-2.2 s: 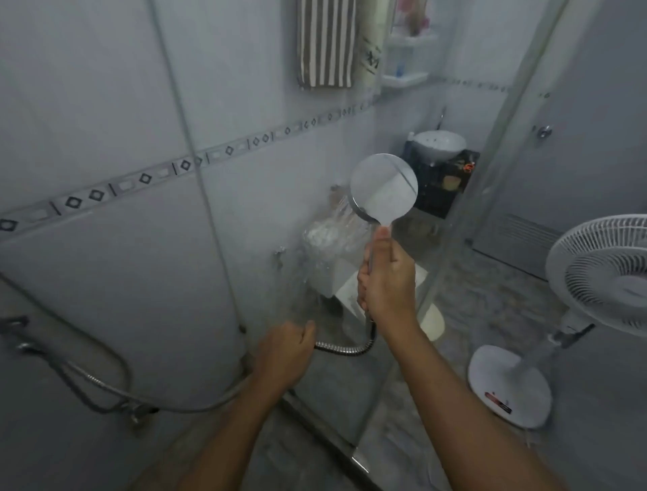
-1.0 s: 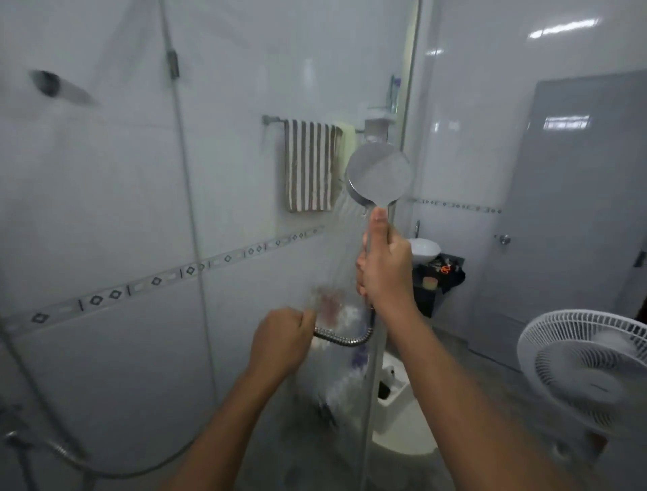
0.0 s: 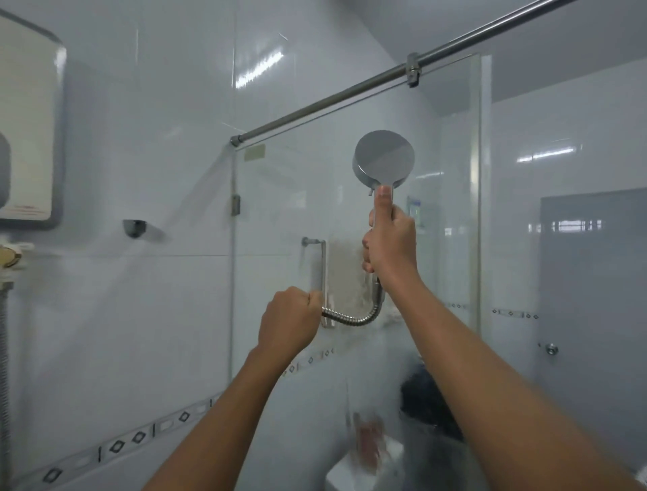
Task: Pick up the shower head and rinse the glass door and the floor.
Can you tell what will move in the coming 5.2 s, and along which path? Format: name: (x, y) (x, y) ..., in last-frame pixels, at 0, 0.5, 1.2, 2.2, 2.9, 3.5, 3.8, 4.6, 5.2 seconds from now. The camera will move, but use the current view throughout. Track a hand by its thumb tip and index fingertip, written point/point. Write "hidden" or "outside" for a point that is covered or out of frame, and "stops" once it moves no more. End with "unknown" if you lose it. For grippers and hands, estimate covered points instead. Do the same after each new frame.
chrome handheld shower head: (383, 177) (310, 176) (302, 176) (361, 255) (274, 232) (262, 275) (274, 345) outside outside
flexible metal shower hose: (330, 315) (275, 287) (262, 283) (324, 395) (246, 342) (233, 376) (235, 469) outside outside
left hand: (311, 293)/(304, 317) (258, 269)/(251, 288) (245, 266)/(241, 286) (303, 372)/(298, 402) (230, 329)/(228, 352) (217, 359)/(212, 385) (224, 441)/(210, 477) outside outside
right hand: (386, 184)/(376, 223) (311, 180)/(308, 212) (305, 180)/(296, 209) (366, 259)/(358, 293) (276, 236)/(274, 263) (262, 281)/(262, 307) (274, 355)/(271, 383) outside outside

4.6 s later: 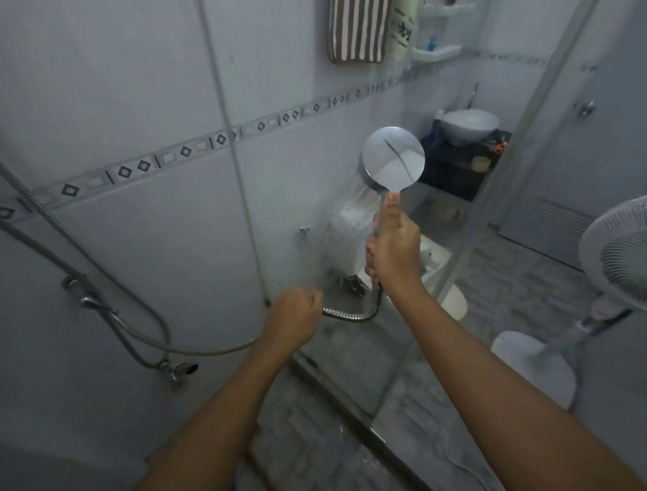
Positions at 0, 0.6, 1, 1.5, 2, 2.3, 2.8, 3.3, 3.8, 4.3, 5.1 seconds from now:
chrome handheld shower head: (392, 180) (426, 254) (321, 255) (210, 269) (227, 294) (262, 333) (239, 436) (265, 448) (270, 457) (306, 437) (352, 361)
flexible metal shower hose: (329, 313) (285, 379) (216, 404) (118, 430) (132, 445) (140, 477) outside outside outside outside (233, 470)
left hand: (315, 288)/(306, 311) (346, 341)/(333, 359) (272, 347)/(264, 369) (174, 370)/(173, 396) (187, 390)/(184, 415) (201, 426)/(198, 454) outside outside outside outside outside/(279, 480)
right hand: (391, 192)/(381, 228) (428, 262)/(416, 298) (323, 263)/(319, 294) (213, 275)/(212, 302) (229, 298)/(226, 326) (264, 335)/(256, 364) (242, 438)/(235, 477) (264, 452)/outside (271, 457)/outside (305, 440)/(295, 475) (349, 367)/(338, 391)

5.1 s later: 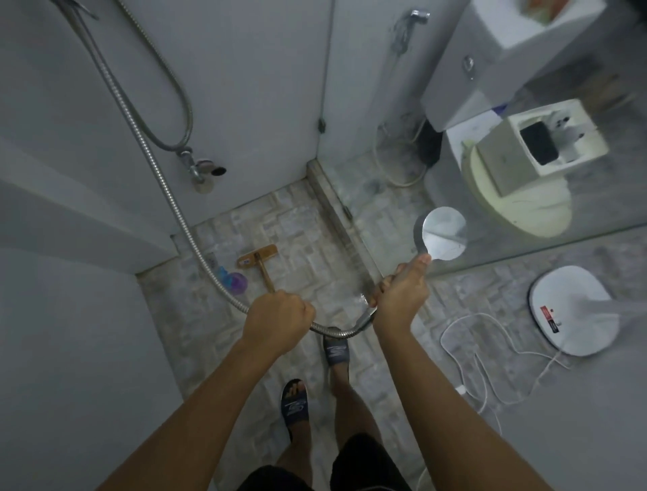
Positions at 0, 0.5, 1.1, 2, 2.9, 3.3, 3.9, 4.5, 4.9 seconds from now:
chrome handheld shower head: (434, 246) (419, 158) (380, 99) (293, 143) (230, 210) (217, 222) (225, 271) (232, 229) (250, 199)
flexible metal shower hose: (237, 303) (237, 253) (199, 224) (115, 279) (31, 365) (22, 378) (40, 392) (15, 363) (25, 347)
left hand: (285, 343)/(287, 334) (303, 236)/(294, 255) (265, 197)/(263, 225) (191, 257)/(184, 289) (128, 341)/(114, 383) (118, 351)/(99, 394) (132, 375)/(107, 421) (114, 339)/(97, 384) (115, 321)/(104, 365)
right hand: (426, 253)/(395, 274) (414, 167)/(383, 192) (379, 112)/(350, 138) (299, 153)/(275, 181) (241, 217)/(213, 252) (226, 229)/(201, 265) (230, 273)/(211, 310) (238, 235)/(210, 267) (254, 207)/(221, 234)

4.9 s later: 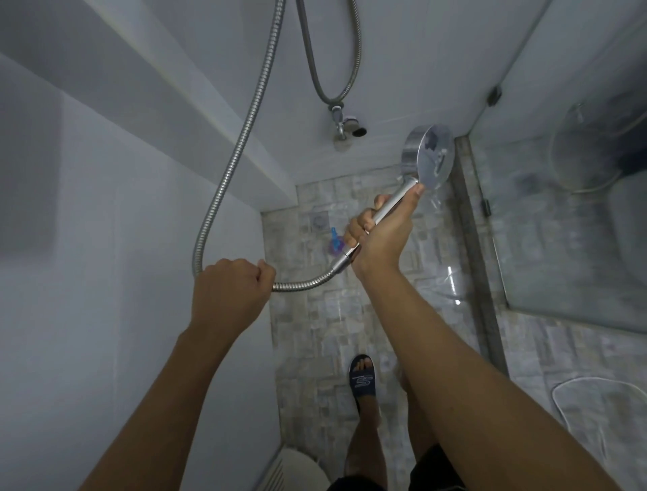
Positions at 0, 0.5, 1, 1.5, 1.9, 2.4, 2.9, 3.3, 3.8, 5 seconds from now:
chrome handheld shower head: (418, 176) (432, 164) (414, 165) (357, 226) (376, 268) (453, 277) (531, 297) (637, 286) outside (544, 176)
flexible metal shower hose: (197, 263) (207, 250) (207, 250) (226, 288) (244, 308) (285, 302) (322, 296) (374, 278) (376, 237) (330, 239)
left hand: (260, 263)/(244, 298) (265, 254)/(254, 284) (268, 252)/(253, 287) (287, 305)/(268, 325) (299, 332)/(282, 348) (336, 335)/(327, 343) (364, 345)/(362, 349) (409, 334)/(422, 326) (407, 279)/(421, 264) (392, 271)/(388, 279)
right hand: (418, 186)/(374, 208) (432, 175)/(385, 194) (416, 176)/(375, 201) (361, 228)/(341, 258) (379, 270)/(356, 297) (455, 284)/(421, 303) (530, 302)/(480, 313) (632, 299)/(564, 301) outside/(581, 211) (550, 188)/(499, 211)

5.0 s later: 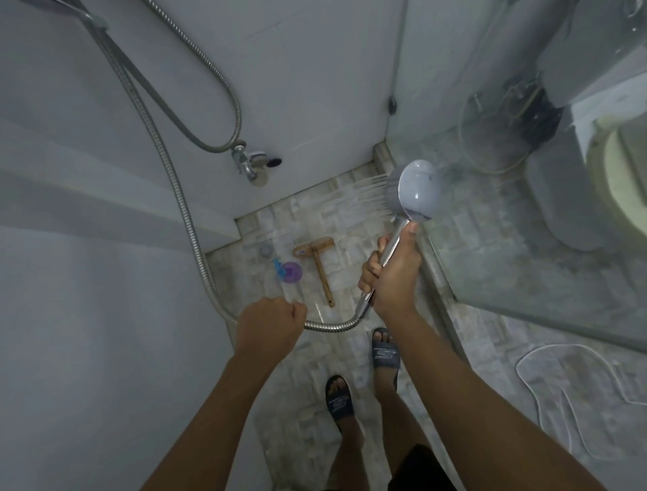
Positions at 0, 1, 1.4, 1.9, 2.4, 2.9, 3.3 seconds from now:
chrome handheld shower head: (408, 210) (342, 263) (298, 291) (250, 280) (243, 307) (279, 293) (312, 305)
flexible metal shower hose: (222, 310) (165, 371) (148, 396) (107, 403) (99, 421) (135, 407) (154, 399)
left hand: (299, 323)/(289, 337) (241, 359)/(228, 390) (223, 390)/(201, 419) (189, 389)/(163, 416) (174, 406)/(152, 443) (207, 412)/(185, 432) (225, 400)/(205, 428)
right hand: (415, 221)/(378, 249) (344, 276)/(316, 307) (304, 296)/(281, 330) (257, 287)/(234, 326) (249, 308)/(231, 349) (282, 298)/(265, 330) (313, 309)/(293, 345)

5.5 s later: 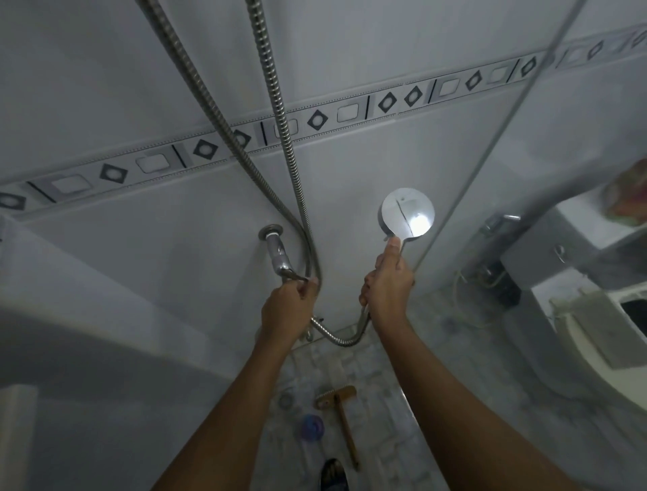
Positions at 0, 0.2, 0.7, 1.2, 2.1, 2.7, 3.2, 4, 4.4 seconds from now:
chrome handheld shower head: (402, 230) (402, 232) (387, 243) (406, 249) hidden hidden hidden hidden hidden
flexible metal shower hose: (307, 269) (309, 270) (296, 281) (294, 304) (438, 152) outside outside (513, 48) (513, 48)
chrome faucet lever: (290, 273) (291, 275) (284, 278) (306, 274) stops
left hand: (315, 276)/(308, 299) (310, 277)/(306, 296) (291, 288)/(286, 306) (324, 318)/(321, 334) outside unknown
right hand: (396, 237)/(380, 265) (396, 238)/(379, 267) (380, 249)/(365, 276) (399, 267)/(390, 293) unknown

